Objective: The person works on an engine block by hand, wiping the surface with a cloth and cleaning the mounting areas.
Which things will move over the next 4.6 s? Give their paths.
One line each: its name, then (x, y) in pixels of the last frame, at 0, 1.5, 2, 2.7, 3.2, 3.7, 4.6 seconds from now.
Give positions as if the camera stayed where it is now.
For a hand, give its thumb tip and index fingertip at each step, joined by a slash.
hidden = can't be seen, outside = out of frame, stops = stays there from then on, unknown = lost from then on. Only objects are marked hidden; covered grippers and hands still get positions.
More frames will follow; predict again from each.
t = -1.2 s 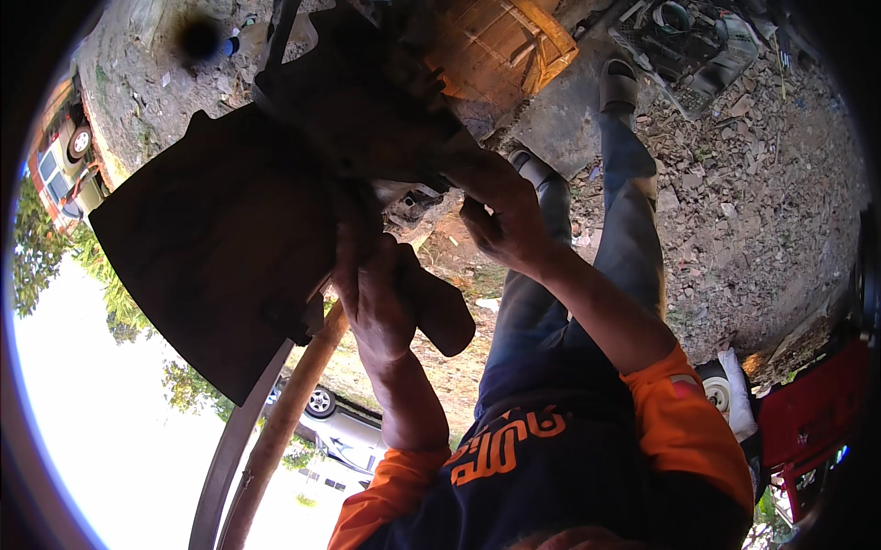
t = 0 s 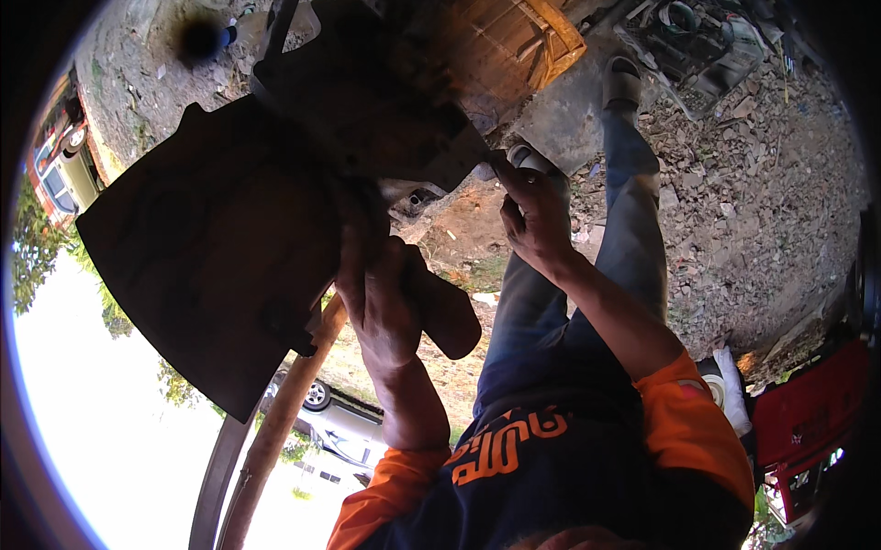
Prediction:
dark brown cylindrical object: (442, 309) (462, 289) (476, 257) (501, 272) (500, 284) (497, 294) (494, 310)
left hand: (395, 248)/(374, 205) (427, 223)/(415, 186) (433, 206)/(400, 158) (422, 199)/(408, 153) (435, 199)/(412, 166) (442, 211)/(426, 181) (443, 226)/(404, 192)
right hand: (512, 201)/(496, 157) (450, 198)/(406, 152) (393, 160)/(331, 120) (403, 154)/(341, 107) (411, 131)/(364, 85) (394, 80)/(366, 42) (377, 40)/(374, 35)

